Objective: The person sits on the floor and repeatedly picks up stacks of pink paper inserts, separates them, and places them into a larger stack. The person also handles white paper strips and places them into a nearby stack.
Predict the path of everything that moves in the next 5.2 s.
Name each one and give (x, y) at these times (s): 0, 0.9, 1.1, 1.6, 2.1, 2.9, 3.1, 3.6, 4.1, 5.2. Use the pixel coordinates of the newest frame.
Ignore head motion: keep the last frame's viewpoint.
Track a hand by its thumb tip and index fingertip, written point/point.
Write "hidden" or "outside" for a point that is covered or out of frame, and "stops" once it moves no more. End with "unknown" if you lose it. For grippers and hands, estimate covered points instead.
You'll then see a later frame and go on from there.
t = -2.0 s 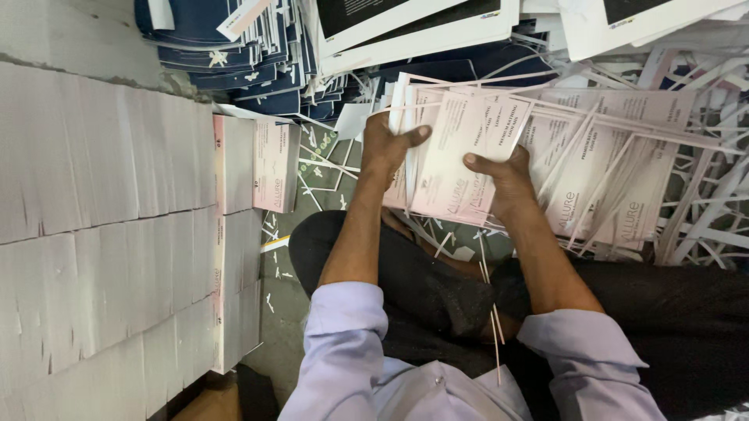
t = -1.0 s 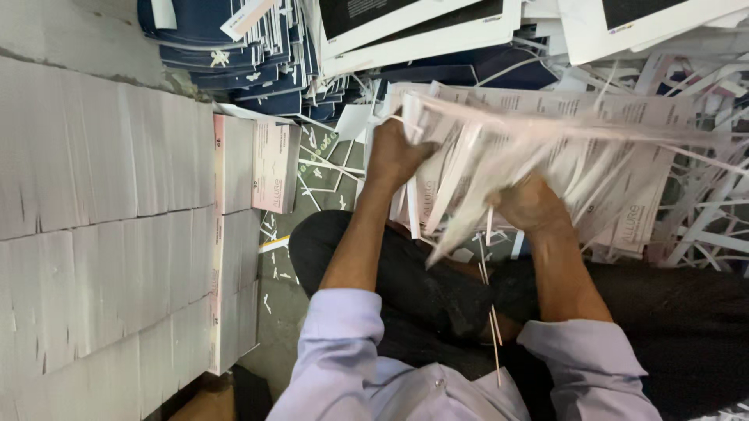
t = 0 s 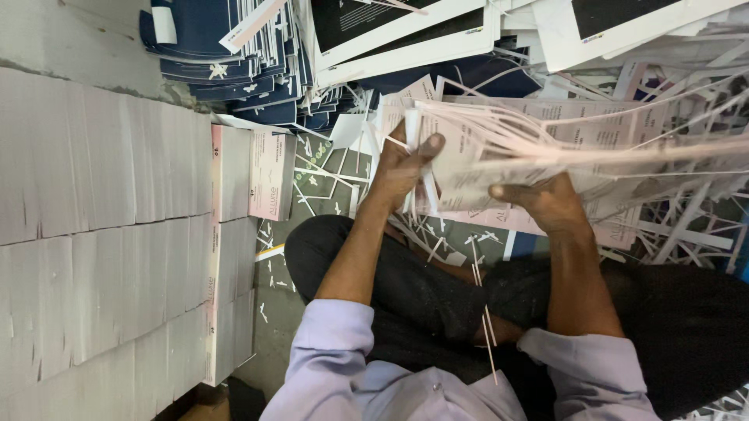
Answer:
bunch of pink paper inserts: (480, 170) (477, 189) (470, 188) (473, 186) (496, 156) (462, 178) (468, 177) (477, 184) (481, 182) (486, 190)
bundle of paper trim strips: (550, 152) (558, 190) (556, 194) (551, 190) (559, 194) (552, 184) (561, 166) (575, 163) (580, 148) (598, 159)
left hand: (443, 141)/(438, 120) (441, 161)/(427, 155) (435, 147)/(429, 155) (449, 151)/(445, 146) (435, 186)/(433, 175) (432, 128)/(426, 109) (464, 137)/(441, 98) (434, 178)/(433, 164) (476, 181)/(455, 147) (463, 184)/(452, 152)
right hand: (487, 189)/(495, 146) (483, 201)/(487, 177) (475, 194)/(482, 173) (483, 198)/(490, 159) (491, 183)/(495, 164) (490, 198)/(480, 200) (480, 193)/(478, 176) (490, 186)/(490, 150) (496, 171)/(492, 149) (566, 127)/(555, 114)

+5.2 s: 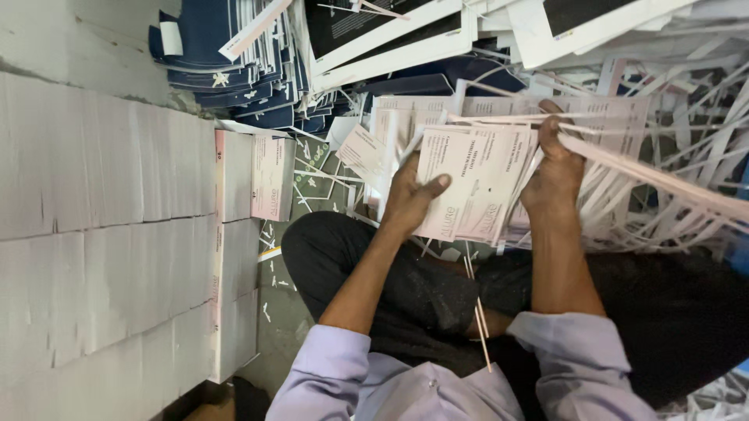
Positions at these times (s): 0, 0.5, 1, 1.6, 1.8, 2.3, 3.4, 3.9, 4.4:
bunch of pink paper inserts: (474, 184) (469, 190) (471, 189) (470, 194) (469, 195) (460, 185) (444, 182) (386, 162) (458, 182)
bundle of paper trim strips: (579, 150) (571, 160) (574, 161) (575, 159) (573, 160) (566, 164) (574, 160) stops
left hand: (451, 178)/(440, 148) (464, 182)/(445, 149) (464, 177)/(443, 153) (469, 180)/(451, 145) (466, 177)/(445, 147) (459, 160)/(429, 149) (445, 177)/(441, 160) (356, 158)/(355, 140) (459, 173)/(440, 152)
right hand: (546, 119)/(538, 108) (528, 127)/(513, 112) (524, 128)/(512, 115) (522, 131)/(508, 116) (518, 129)/(506, 119) (477, 157)/(497, 133) (521, 133)/(537, 124) (515, 132)/(527, 131) (509, 134)/(508, 134)

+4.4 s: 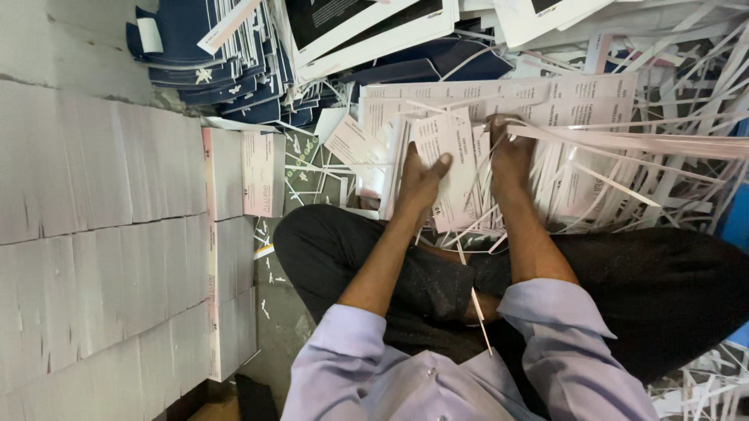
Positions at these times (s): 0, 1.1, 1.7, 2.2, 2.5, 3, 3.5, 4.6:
bunch of pink paper inserts: (448, 167) (407, 133) (505, 114) (706, 100) (680, 98) (643, 104) (601, 114) (511, 160)
bundle of paper trim strips: (562, 143) (495, 163) stops
left hand: (449, 158)/(429, 139) (380, 133)/(372, 106) (494, 190)/(498, 171) (440, 147)/(452, 150) (438, 152)/(407, 120) (501, 190)/(494, 161) (518, 216)/(527, 196) (427, 155)/(436, 159)
right hand: (497, 116)/(497, 117) (548, 232)/(546, 214) (497, 154)/(511, 125) (667, 134)/(690, 98) (639, 134)/(662, 97) (596, 137)/(634, 98) (572, 140)/(598, 103) (518, 172)/(517, 146)

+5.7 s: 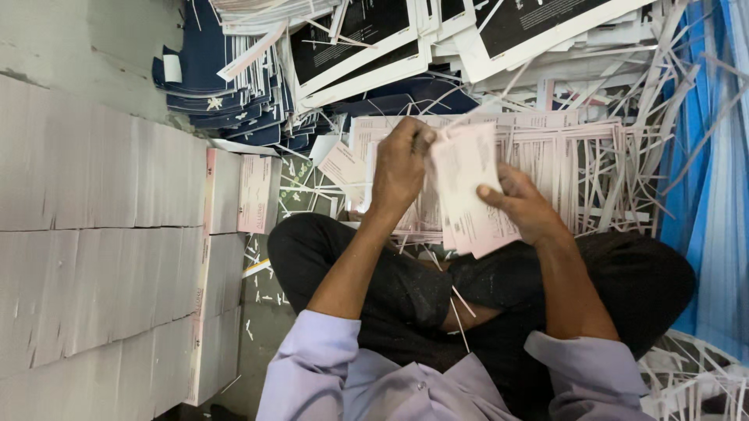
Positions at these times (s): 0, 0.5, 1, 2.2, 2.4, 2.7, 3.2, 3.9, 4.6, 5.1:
bunch of pink paper inserts: (472, 187) (510, 146) (499, 147) (454, 172) (457, 171) (458, 172) (467, 148) (474, 120) (442, 142) (440, 149)
single pink paper insert: (345, 168) (345, 168) (345, 168) (345, 168) (345, 168) (345, 168) (345, 168) (324, 147) (411, 149) (431, 158)
left hand: (428, 134)/(426, 143) (363, 139)/(367, 145) (374, 161)/(349, 155) (420, 181)/(414, 170) (430, 180)/(420, 160) (434, 176)/(426, 162) (381, 163)/(363, 138) (297, 148)/(292, 150) (400, 151)/(385, 143) (405, 154)/(402, 136)
right hand: (476, 191)/(469, 172) (534, 149)/(534, 130) (523, 157)/(527, 128) (486, 180)/(488, 162) (485, 181)/(490, 160) (486, 180)/(493, 168) (498, 165)/(505, 156) (508, 146)/(515, 130) (486, 162)/(487, 140) (472, 169)/(483, 145)

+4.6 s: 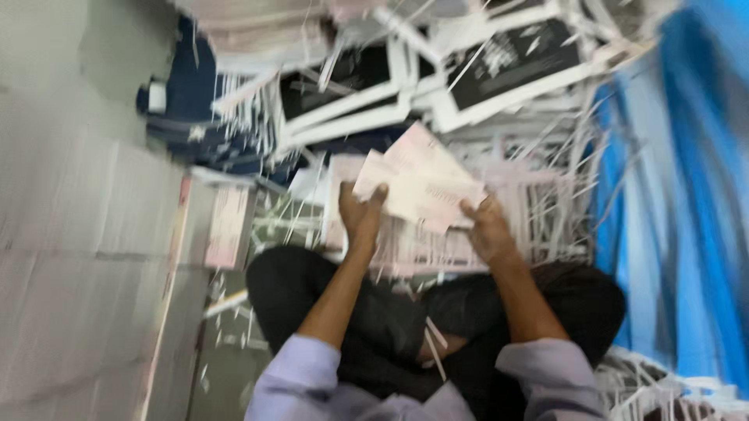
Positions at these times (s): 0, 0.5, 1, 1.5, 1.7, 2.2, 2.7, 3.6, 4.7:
bunch of pink paper inserts: (421, 181) (420, 187) (423, 195) (430, 208) (426, 206) (432, 211) (403, 181) (214, 225) (215, 219)
single pink paper insert: (392, 187) (410, 196) hidden hidden hidden hidden hidden hidden hidden
left hand: (385, 187)/(370, 180) (390, 190)/(386, 175) (395, 204)/(378, 185) (413, 213)/(403, 197) (408, 213)/(401, 200) (403, 211)/(403, 205) (371, 197)/(355, 179) (222, 249)/(216, 251) (236, 249)/(203, 261)
right hand: (460, 200)/(459, 182) (448, 206)/(455, 186) (454, 205)/(458, 187) (454, 217)/(456, 198) (458, 217)/(458, 198) (465, 215)/(467, 208) (463, 198)/(485, 174) (285, 209)/(283, 202) (246, 192)/(252, 191)

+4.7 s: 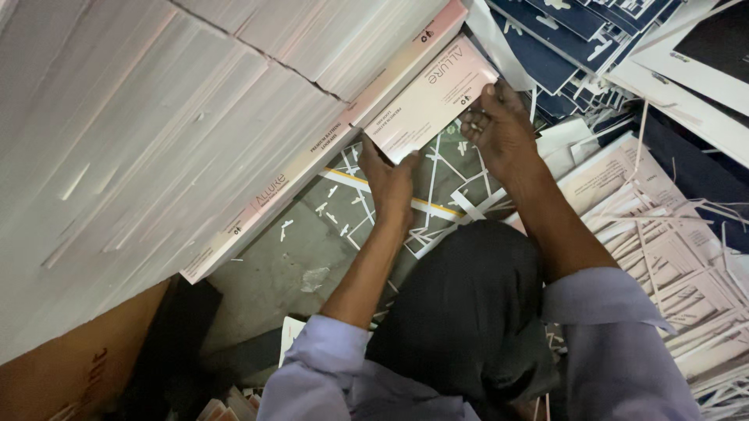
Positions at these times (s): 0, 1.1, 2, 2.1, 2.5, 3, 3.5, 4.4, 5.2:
bundle of paper trim strips: (667, 275) (667, 275) (667, 275) (667, 275) (667, 275) (667, 275) (667, 275) (638, 317) (662, 327)
left hand: (418, 155)/(365, 127) (419, 151)/(374, 125) (419, 145)/(369, 125) (420, 146)/(367, 125) (418, 147)/(369, 131) (472, 239)/(460, 215) (591, 264)/(573, 203) (583, 255)/(592, 223) (608, 284)/(627, 258)
right hand: (486, 85)/(484, 81) (467, 80)/(478, 54) (477, 99)/(479, 69) (477, 100)/(479, 70) (480, 119)/(483, 75) (644, 325)/(657, 311) (626, 307)/(681, 306) (691, 340)/outside (715, 325)/(736, 304)

